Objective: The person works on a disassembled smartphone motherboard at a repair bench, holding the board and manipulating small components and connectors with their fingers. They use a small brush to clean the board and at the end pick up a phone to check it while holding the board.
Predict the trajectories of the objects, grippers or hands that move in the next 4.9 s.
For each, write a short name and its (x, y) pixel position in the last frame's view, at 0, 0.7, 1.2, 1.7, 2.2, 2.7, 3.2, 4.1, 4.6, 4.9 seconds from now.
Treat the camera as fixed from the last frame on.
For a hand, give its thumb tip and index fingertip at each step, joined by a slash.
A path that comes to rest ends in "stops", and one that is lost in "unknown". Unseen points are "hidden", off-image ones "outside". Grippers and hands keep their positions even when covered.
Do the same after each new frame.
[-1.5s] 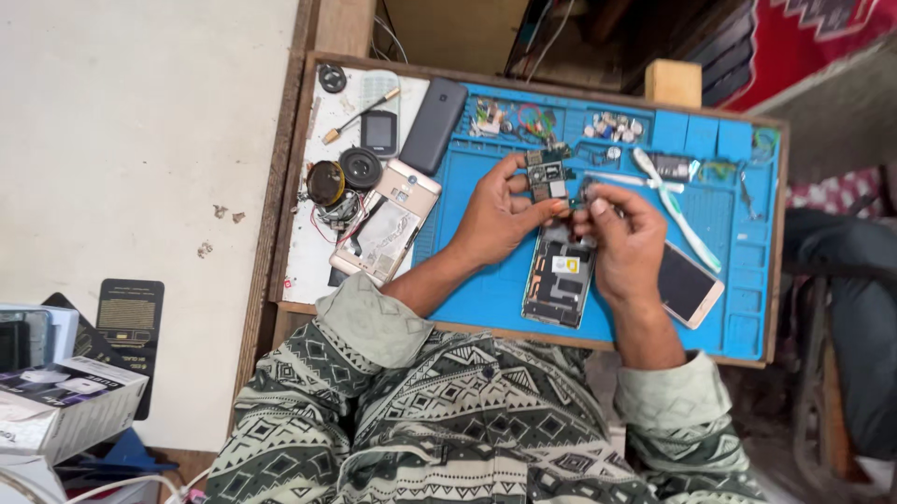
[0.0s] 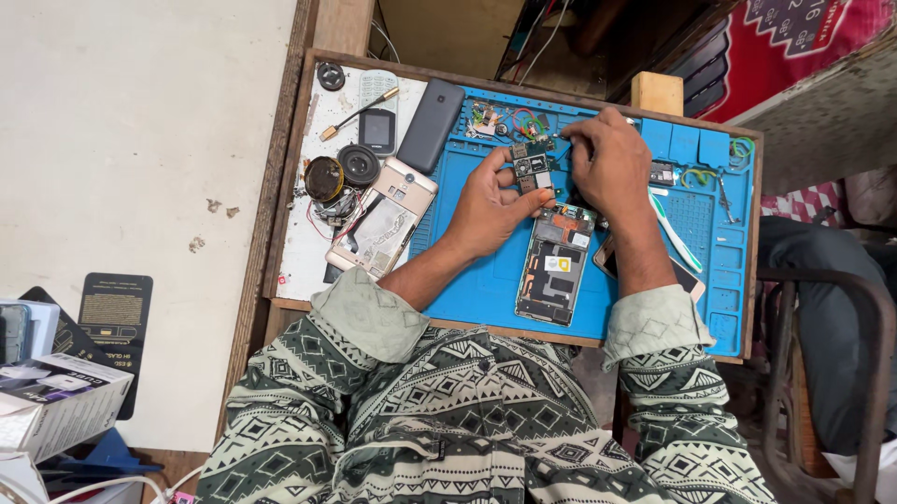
green smartphone motherboard: (534, 168) (537, 167) (537, 162) (550, 182) (552, 186) (552, 192) (556, 192) stops
metal tweezers: (559, 136) (571, 136) (585, 171) (596, 206) (594, 207) stops
left hand: (545, 193)/(536, 159) (547, 192)/(539, 158) (546, 183)/(541, 153) (551, 205)/(552, 174) (551, 207)/(554, 178) (549, 212)/(556, 187) (554, 214)/(562, 187) (556, 211)/(559, 184) (557, 215)/(564, 187) (557, 215)/(566, 184)
right hand: (573, 136)/(564, 131) (578, 134)/(579, 113) (594, 180)/(594, 170) (578, 200)/(582, 193) (574, 203)/(581, 197) (573, 213)/(578, 205) (579, 213)/(582, 205) (576, 209)/(579, 203) (579, 221)/(582, 212) (576, 220)/(581, 211)

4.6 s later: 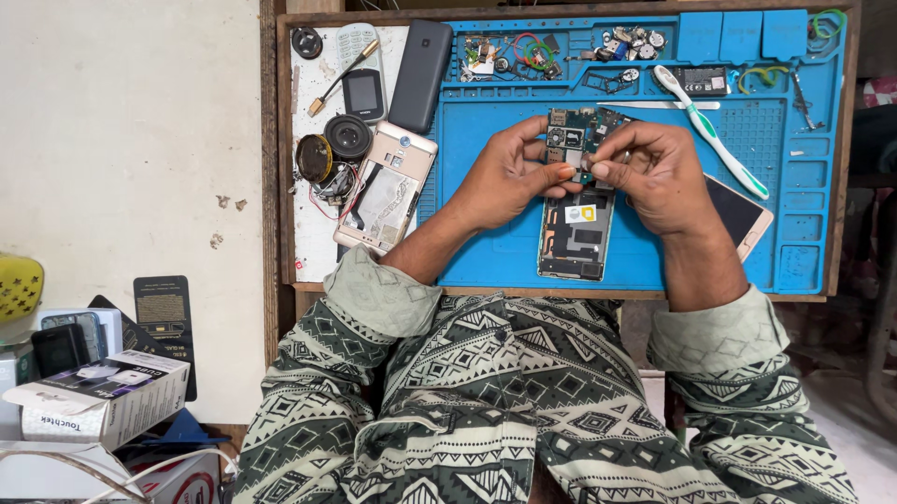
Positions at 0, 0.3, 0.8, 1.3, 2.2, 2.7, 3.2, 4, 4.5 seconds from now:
green smartphone motherboard: (569, 141) (571, 142) (562, 124) (568, 119) (551, 124) (548, 124) (550, 121) (557, 113) (566, 114)
metal tweezers: (617, 158) (616, 158) (630, 131) (618, 134) (628, 143) (626, 145) (619, 148) (626, 166) (633, 138)
left hand: (569, 167)/(577, 131) (568, 168)/(579, 127) (569, 151)/(569, 112) (561, 123)/(568, 100) (562, 115)/(558, 121) (560, 115)/(558, 120) (559, 116)/(558, 132) (564, 113)/(569, 111) (571, 134)/(576, 116)
right hand: (596, 170)/(600, 158) (593, 169)/(599, 157) (619, 135)/(613, 122) (610, 133)/(610, 114) (586, 153)/(584, 149) (592, 155)/(576, 150) (579, 160)/(573, 151) (605, 145)/(614, 140) (614, 133)/(618, 124)

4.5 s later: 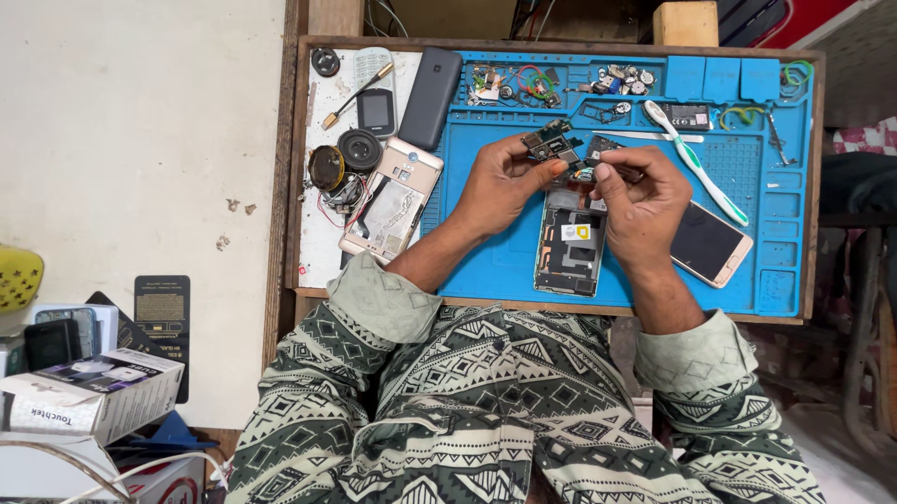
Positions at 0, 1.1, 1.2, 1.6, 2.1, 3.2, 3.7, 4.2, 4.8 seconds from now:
metal tweezers: (617, 172) (611, 175) (612, 176) (611, 173) (613, 172) (650, 164) (688, 146) (621, 165) (608, 169)
right hand: (599, 167)/(603, 159) (588, 174)/(591, 168) (589, 175)/(591, 168) (592, 174)/(591, 167) (594, 170)/(596, 163) (620, 151)/(626, 147) (647, 152)/(656, 154) (609, 165)/(609, 144) (585, 171)/(593, 147)

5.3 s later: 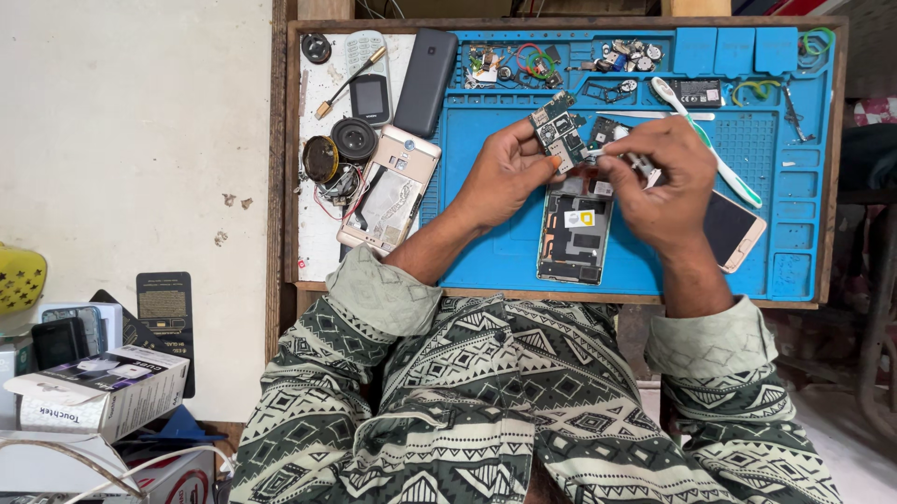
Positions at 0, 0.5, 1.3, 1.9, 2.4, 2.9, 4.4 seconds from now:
green smartphone motherboard: (559, 133) (578, 152) (574, 131) (577, 166) stops
metal tweezers: (638, 165) (709, 127) (658, 143) (657, 157) stops
left hand: (558, 158)/(568, 128) (566, 175)/(583, 138) (569, 160)/(572, 128) (586, 195)/(584, 164) (587, 200)/(586, 174) (587, 202)/(588, 178) (586, 200)/(588, 168)
right hand: (604, 157)/(613, 151) (683, 119)/(691, 123) (646, 137)/(653, 136) (630, 143)/(637, 149) (633, 142)/(644, 142) (638, 142)/(650, 140) (631, 143)/(642, 146)

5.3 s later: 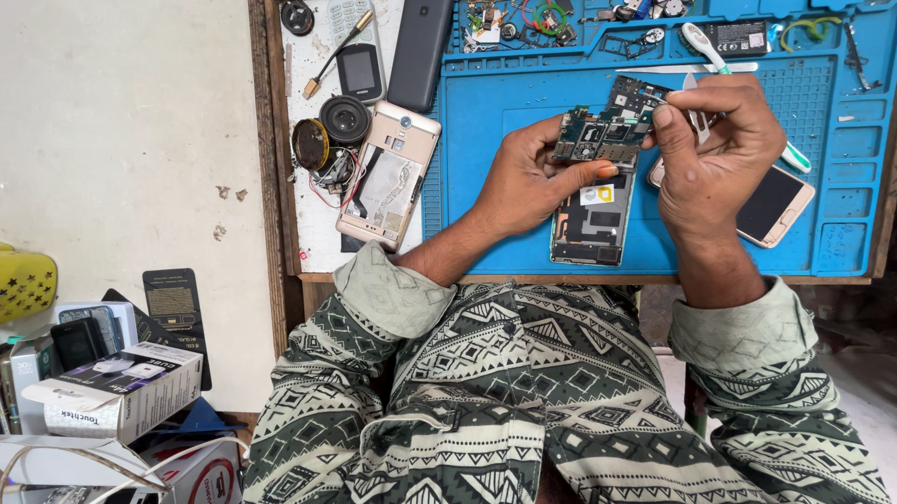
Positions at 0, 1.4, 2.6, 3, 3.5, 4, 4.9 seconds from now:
green smartphone motherboard: (603, 137) (601, 140) hidden (604, 144) (601, 142) (598, 140) (587, 174)
metal tweezers: (694, 115) (694, 118) (696, 120) (693, 120) (691, 122) (690, 118) (715, 98)
right hand: (661, 108)/(672, 110) (661, 110)/(672, 110) (663, 108)/(678, 108) (661, 113)/(673, 114) (657, 112)/(671, 114) (656, 107)/(669, 112) (688, 86)/(704, 86)

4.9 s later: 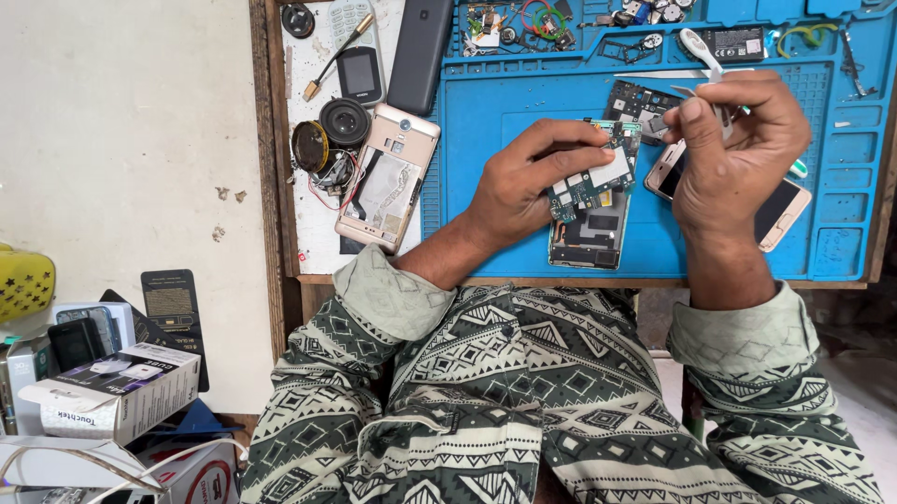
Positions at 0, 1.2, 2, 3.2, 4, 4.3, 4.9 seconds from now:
green smartphone motherboard: (589, 181) (592, 190) (584, 124) (582, 147) stops
metal tweezers: (716, 108) (695, 116) (666, 117) (643, 156) stops
left hand: (596, 185)/(612, 154) (602, 200)/(610, 165) (591, 150)/(582, 92) (601, 181)/(599, 127) (601, 181)/(601, 137) stops
right hand: (690, 95)/(705, 95) (663, 106)/(674, 111) (652, 118)/(653, 114) (616, 141)/(615, 134) (617, 143)/(615, 141) stops

